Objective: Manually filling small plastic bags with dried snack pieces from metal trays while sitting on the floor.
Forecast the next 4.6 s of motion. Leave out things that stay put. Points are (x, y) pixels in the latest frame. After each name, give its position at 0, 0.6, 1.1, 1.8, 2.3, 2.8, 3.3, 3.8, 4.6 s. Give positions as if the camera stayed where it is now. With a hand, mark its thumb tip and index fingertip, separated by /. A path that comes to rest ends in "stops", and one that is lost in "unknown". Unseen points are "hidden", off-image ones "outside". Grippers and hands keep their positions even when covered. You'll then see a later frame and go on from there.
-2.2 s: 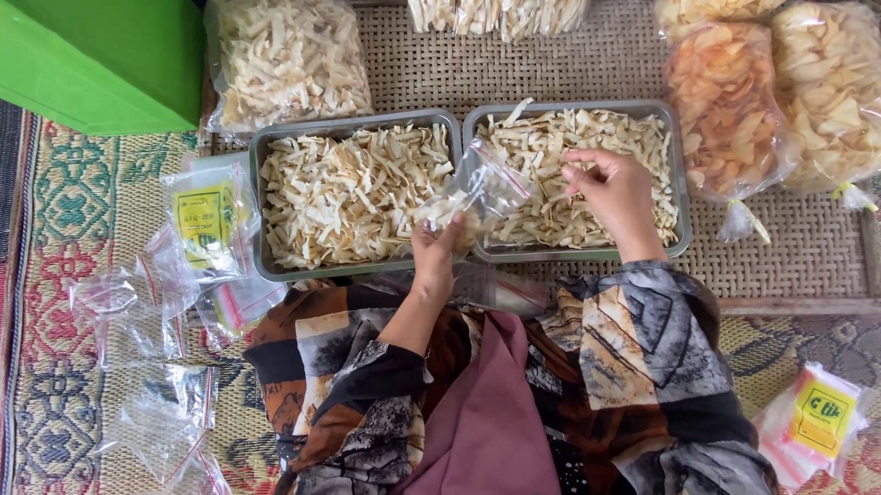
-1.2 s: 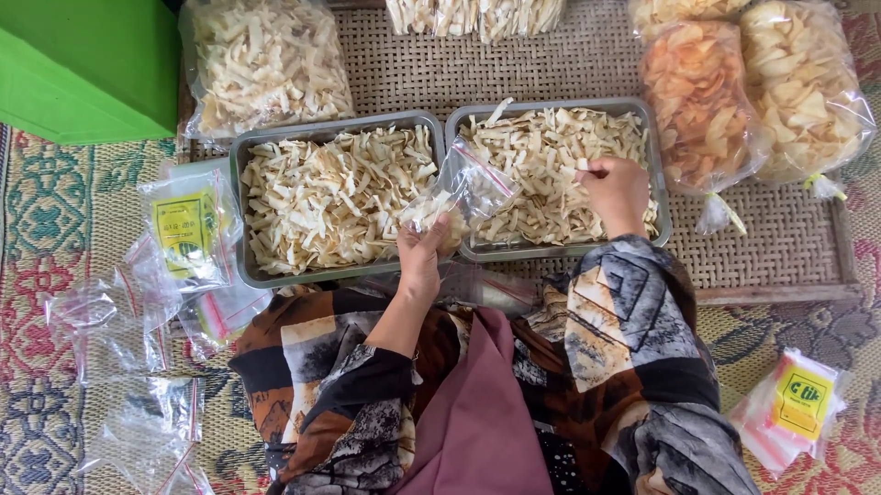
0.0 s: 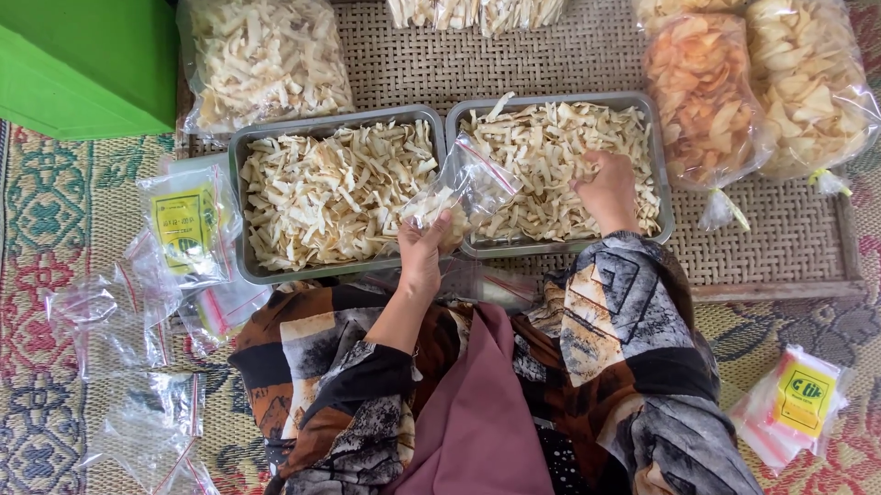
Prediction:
right hand: (569, 184)/(582, 159) (570, 183)/(568, 168) (565, 187)/(575, 166) (586, 173)/(591, 168) (592, 170)/(591, 160) (570, 181)/(571, 159) (571, 184)/(571, 178) (576, 177)/(575, 172) (587, 171)/(577, 165)

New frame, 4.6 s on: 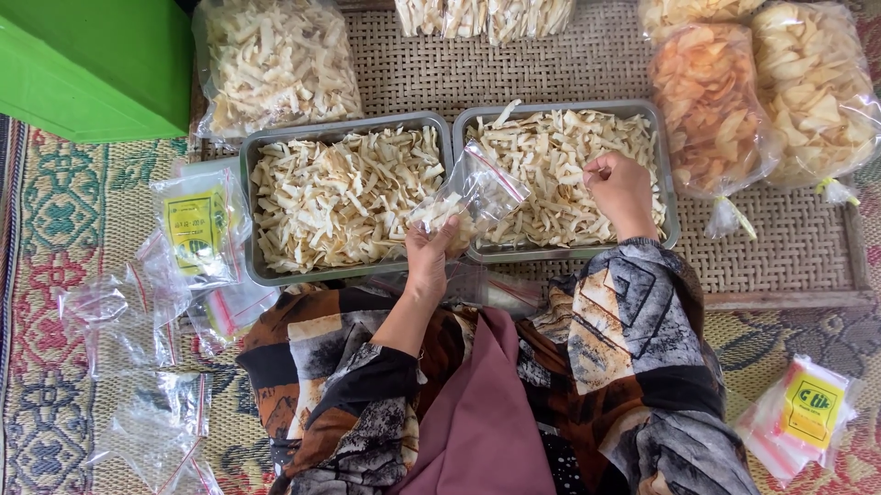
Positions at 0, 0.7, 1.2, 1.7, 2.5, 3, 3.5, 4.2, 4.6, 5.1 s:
small clear zip bag partly filled with snack strips: (467, 195) (470, 201) (478, 204) (483, 211) (480, 196) (482, 204) (484, 220) (489, 222) (483, 230) (484, 232)
pale dried snack strip: hidden hidden (542, 187) (527, 206) (528, 191) (527, 192) (499, 225) hidden hidden hidden
left hand: (460, 218)/(451, 217) (460, 215)/(437, 217) (463, 218)/(456, 215) (472, 221)/(460, 222) (475, 227)/(461, 209) (479, 231)/(461, 195) (474, 236)/(466, 221) (485, 232)/(473, 221) (497, 237)/(485, 220) (472, 226)/(473, 214)
right hand: (592, 178)/(582, 172) (578, 177)/(574, 172) (557, 191)/(555, 184) (546, 207)/(539, 205) (549, 195)/(534, 188) (546, 194)/(533, 192) (528, 225)/(517, 222) (524, 223)/(517, 219) (503, 234)/(500, 224) (504, 238)/(503, 222)

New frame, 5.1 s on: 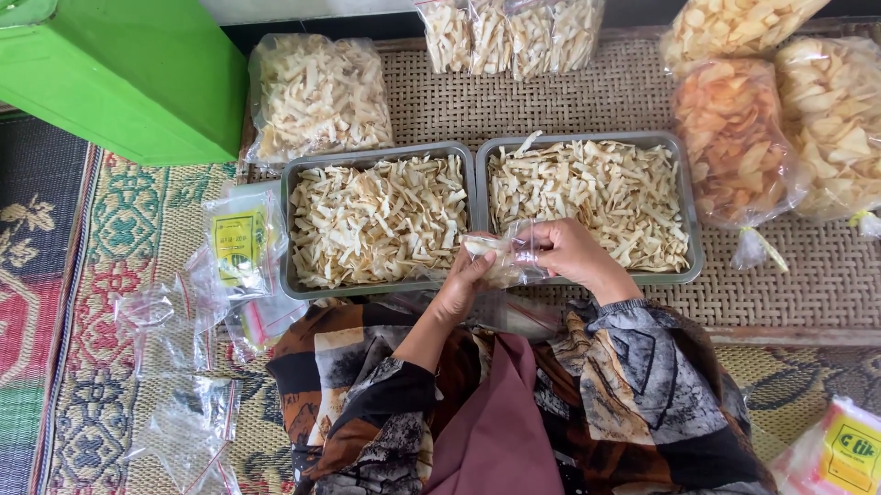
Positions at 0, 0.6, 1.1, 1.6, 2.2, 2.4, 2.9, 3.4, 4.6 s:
small clear zip bag partly filled with snack strips: (502, 254) (506, 256) (506, 257) (501, 249) (502, 222) (487, 212) (487, 219) stops
left hand: (491, 248)/(493, 237) (488, 247)/(472, 230) (487, 245)/(472, 231) (474, 239)/(477, 225) (468, 237)/(464, 227) (454, 234)/(438, 228) (457, 238)/(437, 228) (455, 241)/(435, 233) (462, 235)/(452, 225)
right hand: (522, 260)/(522, 245) (520, 261)/(522, 246) (518, 258)/(518, 244) (518, 245)/(514, 234) (573, 203)/(565, 184) (605, 222)/(612, 205) (542, 254)/(553, 193) (561, 232)/(562, 201) (620, 211)/(620, 158)

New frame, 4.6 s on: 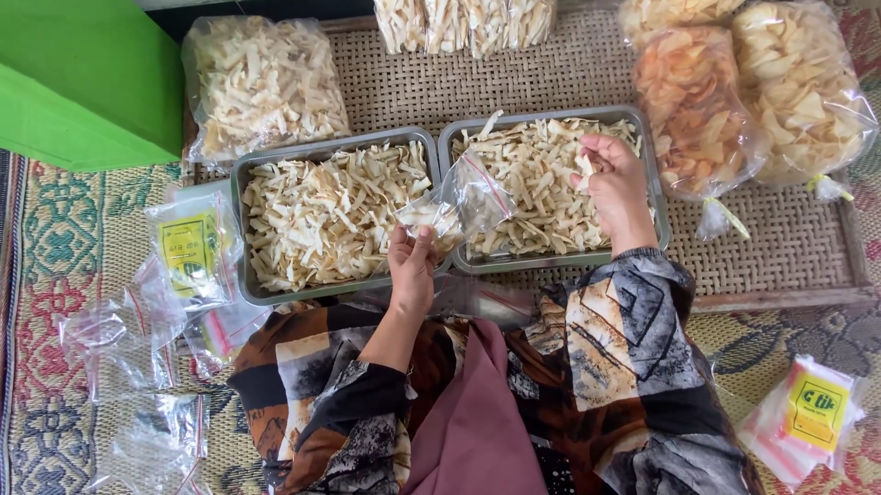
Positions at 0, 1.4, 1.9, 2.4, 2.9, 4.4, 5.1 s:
pale dried snack strip: hidden hidden hidden hidden hidden (574, 183) (518, 192)
right hand: (585, 193)/(583, 137) (579, 190)/(584, 186) (584, 213)/(588, 207) (573, 202)/(574, 194) (560, 192)/(563, 184) (577, 196)/(582, 179) (536, 189)/(533, 173)

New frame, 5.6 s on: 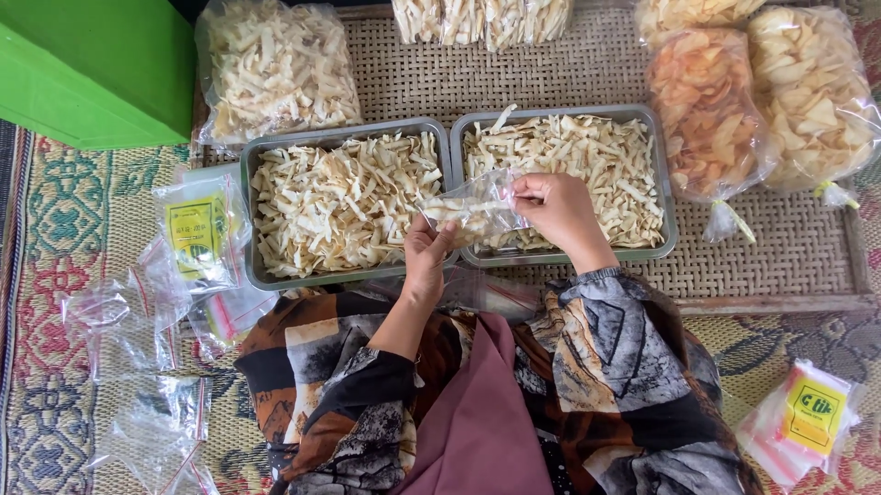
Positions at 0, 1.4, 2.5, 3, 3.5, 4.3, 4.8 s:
small clear zip bag partly filled with snack strips: (472, 210) (472, 211) (453, 193) (454, 193) (455, 195) (476, 206) (473, 212)
pale dried snack strip: hidden hidden hidden (589, 169) (604, 152) (521, 188) (489, 204)
left hand: (450, 223)/(445, 211) (453, 216)/(456, 209) (431, 216)/(430, 212) (431, 219)/(427, 215) (433, 218)/(433, 214) (450, 222)/(449, 214) (455, 226)/(455, 220)
right hand: (514, 204)/(509, 196) (500, 195)/(496, 179) (547, 211)/(540, 185) (579, 177)/(586, 171) (596, 159)/(597, 153) (534, 187)/(531, 177) (511, 207)/(510, 198)

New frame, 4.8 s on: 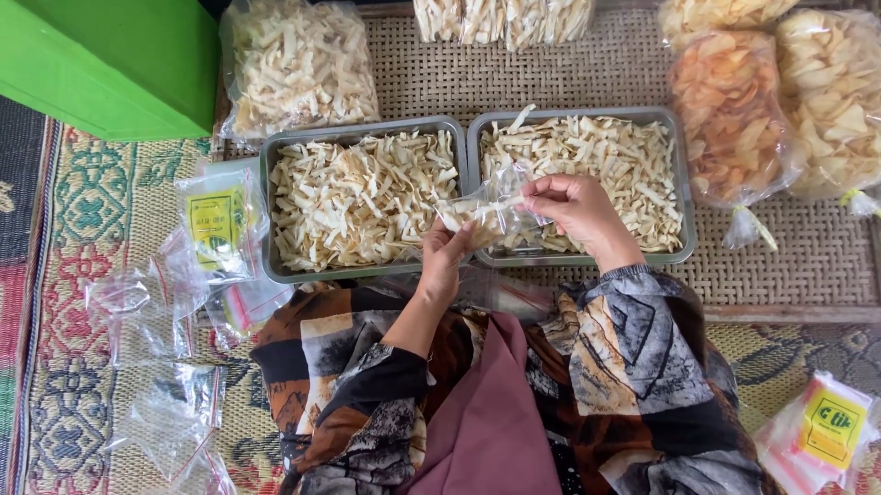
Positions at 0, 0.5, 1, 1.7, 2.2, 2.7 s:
left hand: (470, 225)/(469, 219) (475, 226)/(474, 219) (483, 224)/(479, 212) stops
right hand: (527, 207)/(526, 198) (526, 212)/(523, 204) (510, 216)/(510, 211) (521, 199)/(516, 182) (523, 200)/(516, 189) (550, 183)/(542, 171)

